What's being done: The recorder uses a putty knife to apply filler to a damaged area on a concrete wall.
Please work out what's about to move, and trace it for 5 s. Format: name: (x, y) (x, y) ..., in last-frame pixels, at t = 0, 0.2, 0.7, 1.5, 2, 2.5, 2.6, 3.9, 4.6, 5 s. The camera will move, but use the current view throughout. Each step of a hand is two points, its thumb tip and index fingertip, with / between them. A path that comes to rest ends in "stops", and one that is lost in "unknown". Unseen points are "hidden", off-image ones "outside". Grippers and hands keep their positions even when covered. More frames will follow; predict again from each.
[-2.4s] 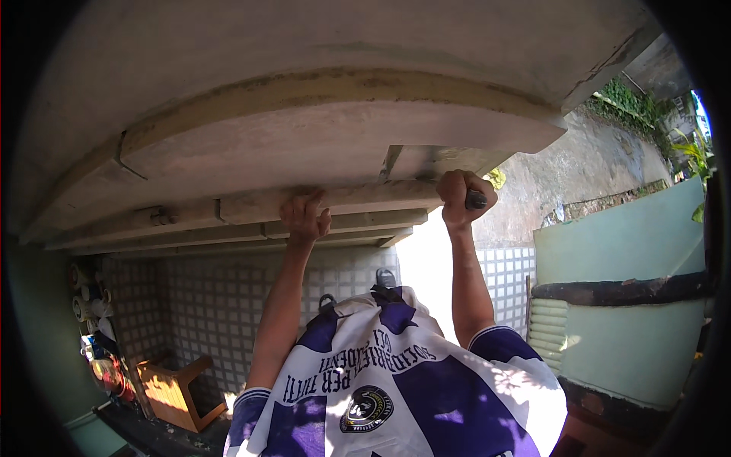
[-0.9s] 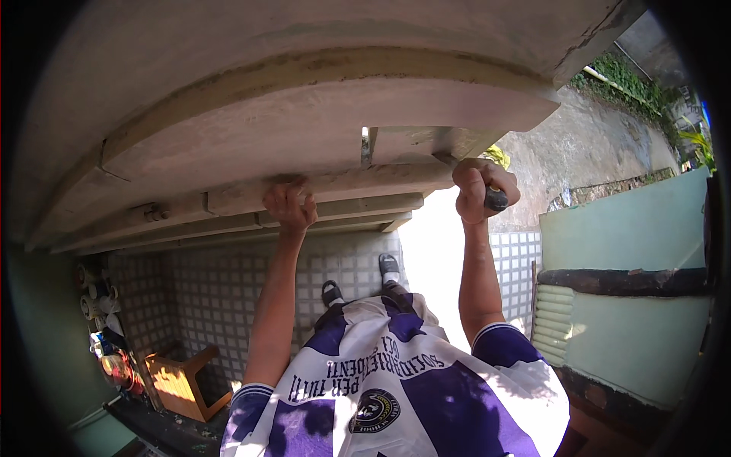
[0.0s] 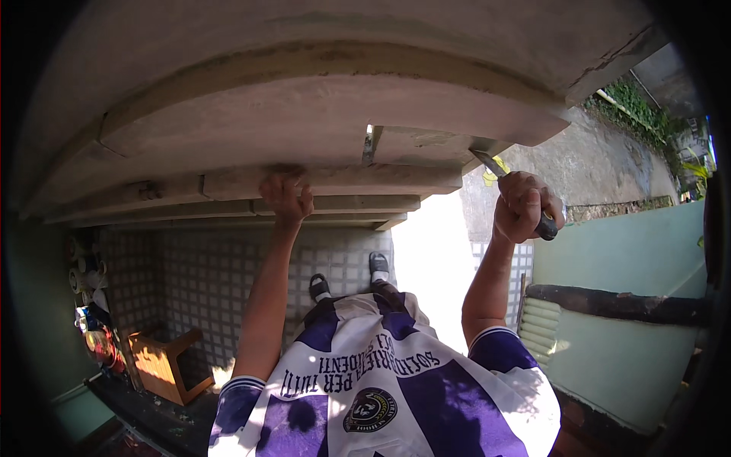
putty knife with black handle: (514, 190) (515, 200) (496, 193) (495, 180) (501, 175) (518, 189) (520, 182) (511, 179) (509, 192) (521, 189)
right hand: (529, 191)/(526, 214) (529, 196)/(523, 214) (503, 182)/(501, 203) (500, 169)/(501, 192) (504, 161)/(505, 185) (535, 187)/(528, 206) (539, 182)/(533, 202) (515, 165)/(515, 187) (521, 188)/(517, 208) (539, 187)/(532, 205)

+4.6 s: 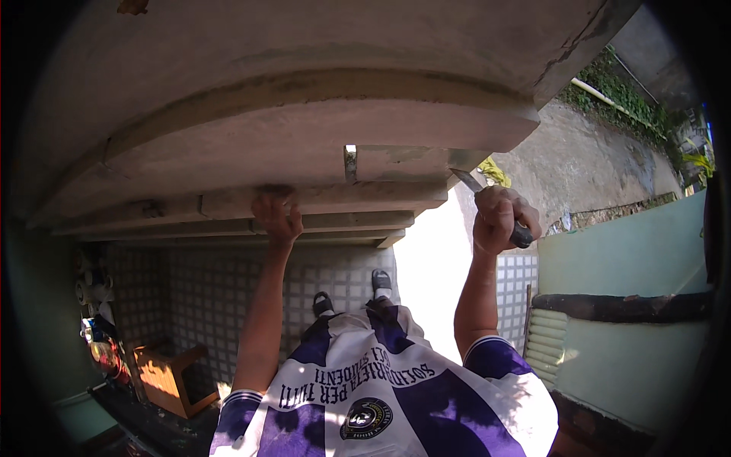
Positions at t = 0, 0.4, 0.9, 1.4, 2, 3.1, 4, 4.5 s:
putty knife with black handle: (490, 202) (502, 198) (501, 192) (488, 188) (491, 196) (491, 199) (503, 199) (510, 192)
right hand: (501, 197)/(501, 218) (520, 195)/(516, 214) (519, 191)/(514, 208) (486, 176)/(487, 196) (504, 189)/(503, 212) (494, 191)/(494, 211) (513, 195)/(512, 212) (521, 183)/(521, 207)

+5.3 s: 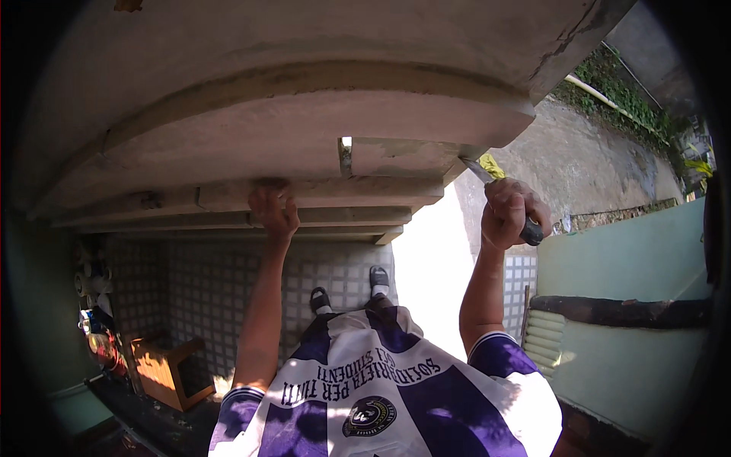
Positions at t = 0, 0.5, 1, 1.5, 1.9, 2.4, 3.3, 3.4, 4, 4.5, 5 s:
putty knife with black handle: (500, 194) (505, 187) (504, 189) (487, 191) (496, 191) (505, 197) (506, 200) (495, 186) (478, 185) (503, 200) (479, 231)
left hand: (291, 196)/(281, 187) (291, 196)/(281, 187) (291, 195)/(281, 186) (291, 195)/(281, 184) (291, 195)/(281, 186) (290, 196)/(281, 187) (334, 201)/(323, 189) (344, 203)/(334, 192) (321, 227)/(317, 218) (322, 213)/(313, 202) (318, 187)/(305, 176)
right hand: (518, 194)/(513, 212) (519, 190)/(513, 208) (516, 189)/(514, 210) (490, 178)/(490, 199) (504, 186)/(500, 207) (509, 191)/(511, 205) (486, 177)/(502, 175) (469, 168)/(492, 152) (471, 149)/(484, 144) (487, 173)/(486, 186) (465, 249)/(473, 247)

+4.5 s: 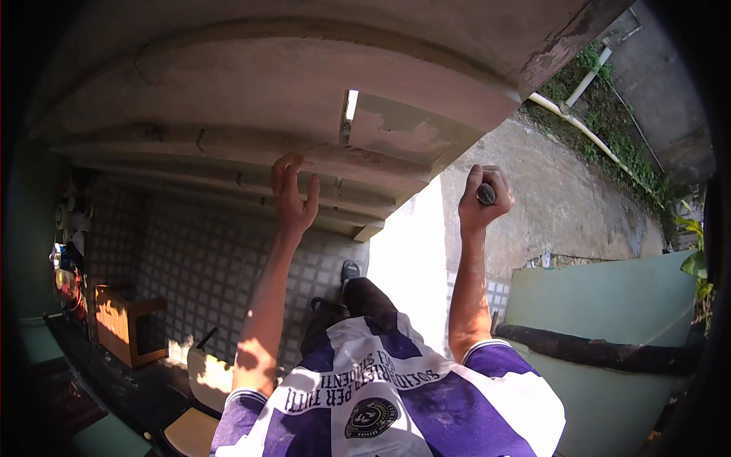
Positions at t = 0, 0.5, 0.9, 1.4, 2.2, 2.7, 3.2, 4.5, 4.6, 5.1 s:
putty knife with black handle: (485, 194) (457, 212) (467, 180) (455, 177) (425, 184) (459, 184) (438, 172) (415, 179) (406, 169) (405, 166)
left hand: (312, 176)/(306, 163) (314, 152)/(304, 138) (326, 161)/(316, 135) (330, 165)/(318, 135) (337, 175)/(328, 139) (337, 162)/(319, 148) (339, 161)/(314, 176) (353, 163)/(319, 173) (360, 161)/(317, 169) (347, 164)/(314, 171)
right hand: (474, 166)/(471, 179) (441, 224)/(450, 227) (465, 188)/(466, 198) (440, 176)/(448, 186) (423, 193)/(439, 181) (430, 190)/(448, 187) (420, 189)/(446, 187) (365, 173)/(385, 176) (370, 168)/(389, 173) (375, 173)/(391, 175)

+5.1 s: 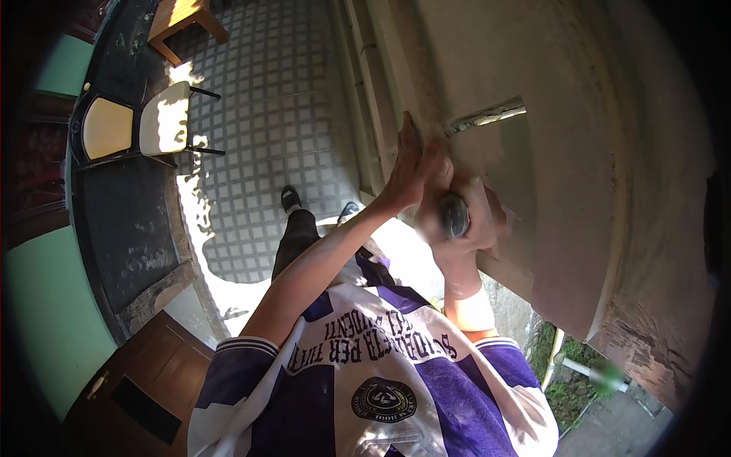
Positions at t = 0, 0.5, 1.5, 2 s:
putty knife with black handle: (453, 214) (417, 197) (483, 296) (470, 307)
left hand: (430, 150)/(408, 118) (317, 129)/(323, 118) (404, 82)/(422, 96) (396, 93)/(414, 113)
right hand: (430, 177)/(436, 199) (371, 196)/(391, 227) (512, 313)/(487, 314) (508, 307)/(480, 304)

